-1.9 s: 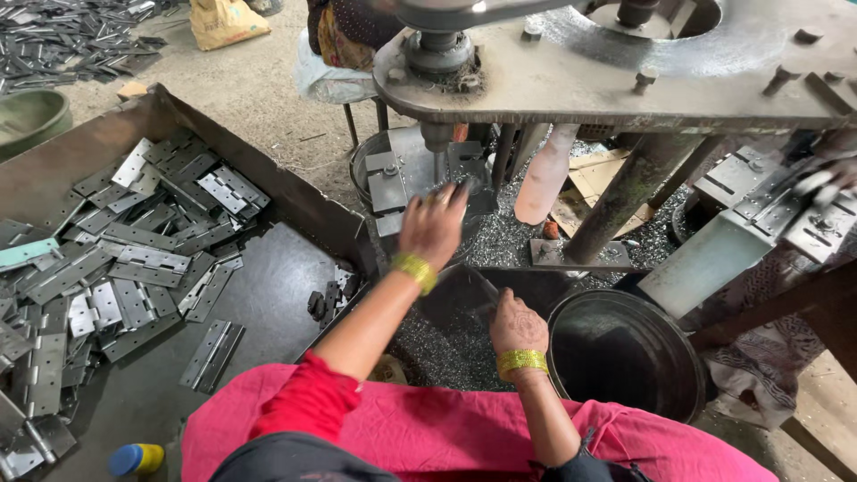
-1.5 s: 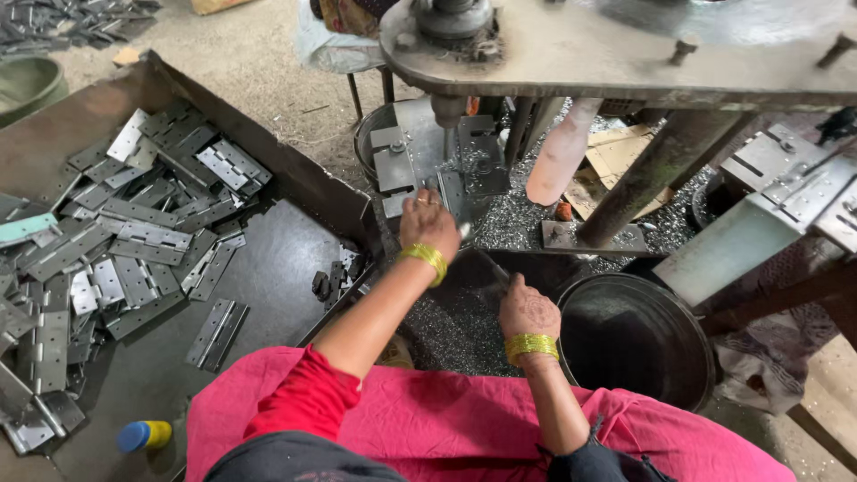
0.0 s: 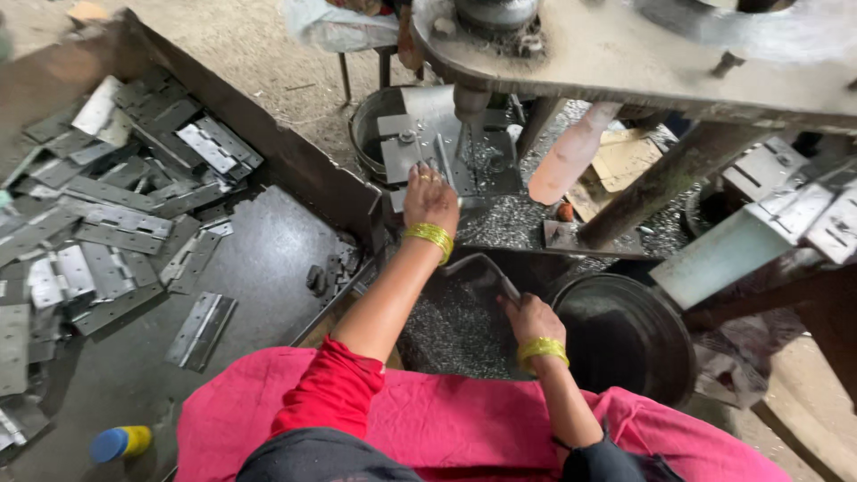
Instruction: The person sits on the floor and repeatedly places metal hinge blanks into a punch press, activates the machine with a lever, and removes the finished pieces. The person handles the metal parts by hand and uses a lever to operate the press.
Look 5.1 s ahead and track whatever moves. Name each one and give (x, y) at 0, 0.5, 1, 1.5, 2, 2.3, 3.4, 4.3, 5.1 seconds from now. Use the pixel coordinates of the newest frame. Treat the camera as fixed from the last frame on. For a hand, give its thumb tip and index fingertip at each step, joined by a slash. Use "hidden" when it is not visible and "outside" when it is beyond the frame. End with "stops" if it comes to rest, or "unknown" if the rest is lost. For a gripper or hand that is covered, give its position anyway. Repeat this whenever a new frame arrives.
bent metal lever handle: (490, 265) (492, 261) (493, 265) (494, 241) (494, 252) (515, 249) (507, 232) (505, 246) (503, 260)
steel butt hinge: (441, 158) (441, 143) (441, 133) (449, 124) stops
steel butt hinge: (201, 331) (201, 331) (201, 331) (201, 328) (245, 282) (420, 295) (462, 181) (460, 172) (461, 171)
left hand: (448, 190)/(434, 169) (428, 166)/(418, 144) (444, 163)/(436, 145) (253, 298)/(234, 293) (263, 287)/(250, 284) (422, 307)/(422, 298) (469, 204)/(465, 190) (461, 202)/(455, 196) (460, 200)/(457, 199)
right hand: (502, 296)/(521, 305) (503, 288)/(523, 298) (504, 296)/(523, 307) (530, 277)/(557, 281) (503, 284)/(527, 265) (432, 310)/(428, 307) (544, 259)/(546, 261) (517, 271)/(540, 277) (513, 281)/(532, 291)

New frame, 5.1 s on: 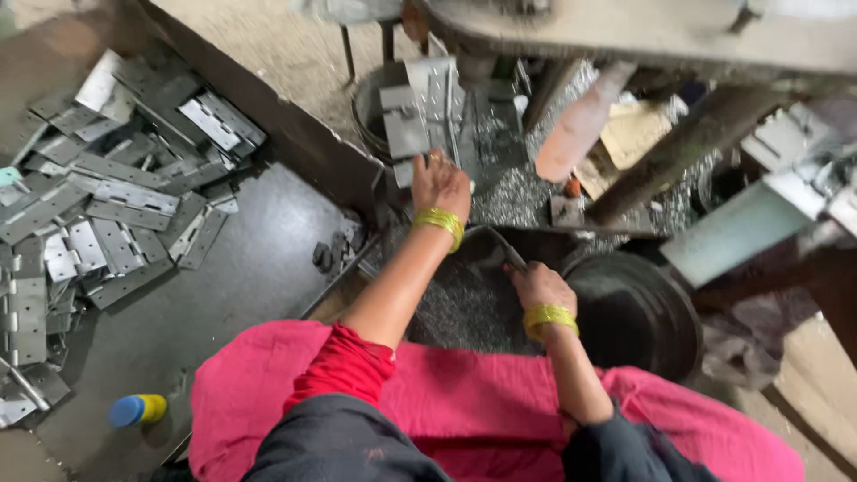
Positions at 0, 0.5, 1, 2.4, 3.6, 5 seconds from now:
bent metal lever handle: (498, 240) (496, 224) (494, 218) (500, 235) (502, 220) (501, 218)
steel butt hinge: (450, 145) (442, 124) (441, 108) (468, 131) (455, 127) (446, 114)
left hand: (454, 178)/(451, 178) (452, 152)/(442, 150) (441, 132)/(433, 120) (492, 158)/(489, 130) (464, 151)/(457, 142) (428, 126)/(442, 115)

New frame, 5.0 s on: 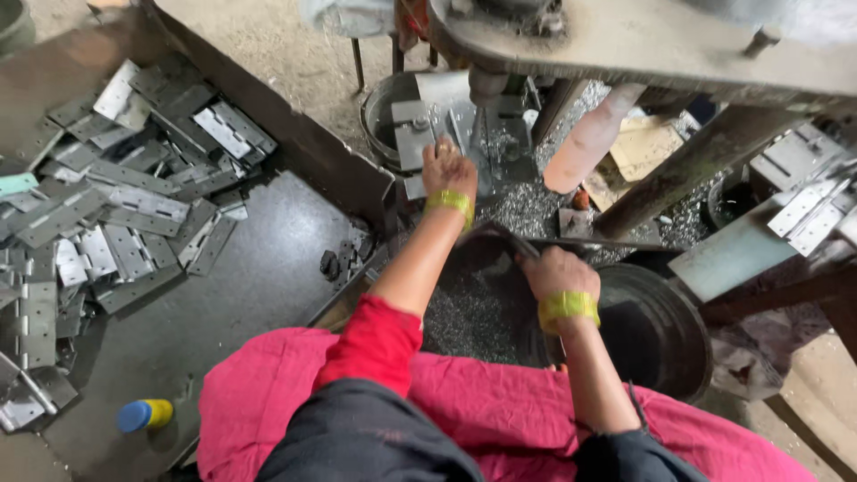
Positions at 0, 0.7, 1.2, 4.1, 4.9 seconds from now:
bent metal lever handle: (506, 234) (506, 254) (504, 256) (514, 211) (508, 228)
steel butt hinge: (453, 131) (458, 114) (461, 114) (456, 106) (456, 106)
steel butt hinge: hidden hidden hidden (251, 287) (363, 235)
left hand: (435, 143)/(449, 132) (419, 123)/(427, 123) (453, 147)/(448, 144) (275, 294)/(250, 280) (355, 239)/(346, 215)
right hand: (521, 263)/(545, 279) (515, 282)/(536, 300) (513, 287)/(530, 301) (568, 234)/(569, 226) (541, 262)/(548, 247)

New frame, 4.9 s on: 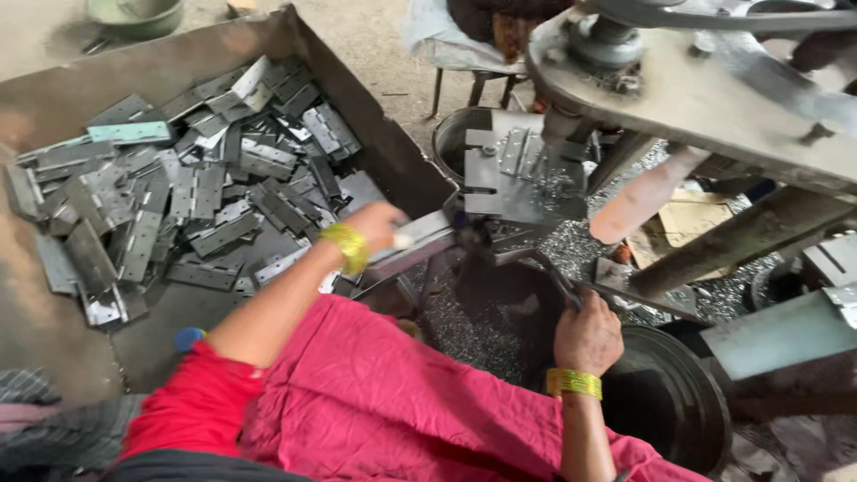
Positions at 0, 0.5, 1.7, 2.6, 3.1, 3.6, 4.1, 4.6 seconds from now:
bent metal lever handle: (546, 264) (548, 272) (541, 289) (542, 288) (544, 276) (539, 281) stops
steel butt hinge: (412, 241) (521, 210) (519, 175) (523, 154) (520, 196) (529, 180) (517, 186) (517, 178)
left hand: (406, 242)/(403, 221) (517, 237)/(514, 211) (499, 186)/(507, 173) (516, 181)/(509, 165) (515, 238)/(512, 209) (527, 212)/(521, 207) (522, 210)/(516, 193) (501, 176)/(511, 158)
right hand: (571, 301)/(580, 289) (568, 307)/(578, 305) (551, 315)/(569, 333) (551, 313)/(572, 336) (549, 301)/(569, 310) (544, 312)/(559, 317) (548, 306)/(564, 324) (553, 305)/(569, 330)

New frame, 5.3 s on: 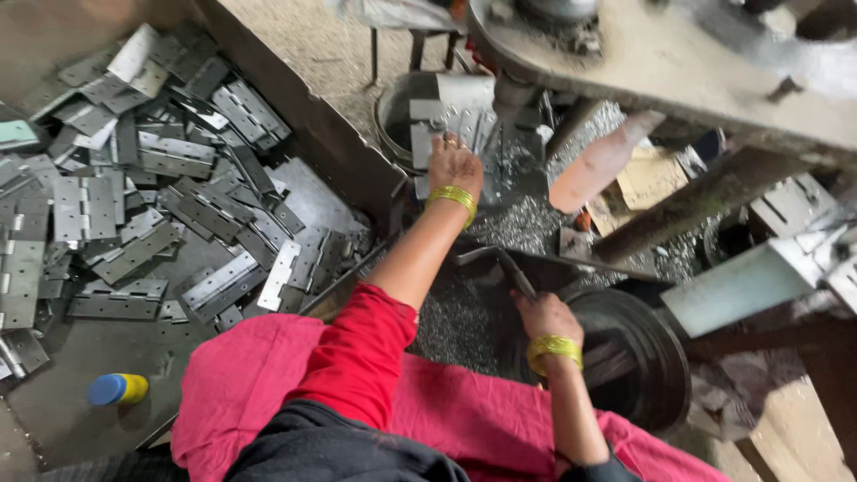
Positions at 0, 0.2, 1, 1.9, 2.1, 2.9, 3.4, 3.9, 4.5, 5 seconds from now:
steel butt hinge: (471, 134) (472, 119) (474, 112) (474, 112) (474, 112) (474, 112) (474, 112) (474, 112) (474, 112) hidden
steel butt hinge: (288, 274) (288, 274) (283, 276) (296, 250) (354, 219) (469, 166) (474, 165) (470, 140) (473, 121) (476, 174)
left hand: (454, 156)/(442, 146) (466, 154)/(459, 151) (295, 261)/(284, 258) (283, 241)/(271, 236) (336, 198)/(319, 188) (478, 189)/(471, 189) (471, 205)/(466, 200) (443, 147)/(446, 140) (466, 154)/(462, 152) (468, 228)/(460, 190)
right hand: (514, 284)/(532, 301) (516, 280)/(538, 300) (522, 281)/(545, 285) (511, 284)/(526, 289) (511, 285)/(530, 291) (518, 268)/(543, 279) (519, 281)/(540, 298) (523, 269)/(548, 291) (514, 292)/(536, 309) (514, 278)/(534, 288)

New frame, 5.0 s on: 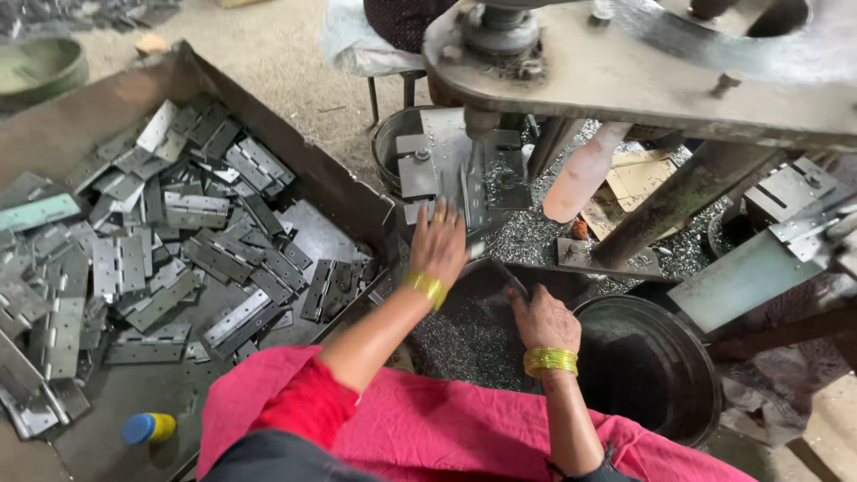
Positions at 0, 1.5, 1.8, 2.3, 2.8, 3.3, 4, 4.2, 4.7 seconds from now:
steel butt hinge: (463, 195) (460, 176) (457, 171) (456, 152) stops
dark steel butt hinge: (327, 291) (327, 291) (327, 291) (327, 291) (327, 291) (316, 284) (305, 276) (292, 281) (319, 278)
left hand: (464, 248)/(453, 213) (475, 200)/(462, 191) (429, 176)/(441, 173) (415, 148)/(432, 150) (452, 180)/(440, 173) (393, 183)/(392, 167) (311, 289)/(272, 276) (304, 287)/(252, 280) (326, 283)/(290, 277)
right hand: (513, 291)/(535, 299) (524, 289)/(544, 312) (524, 280)/(546, 303) (520, 284)/(550, 303) (521, 291)/(547, 307) (522, 307)/(548, 318) (493, 299)/(512, 302) (491, 300)/(510, 302) (512, 295)/(533, 308)

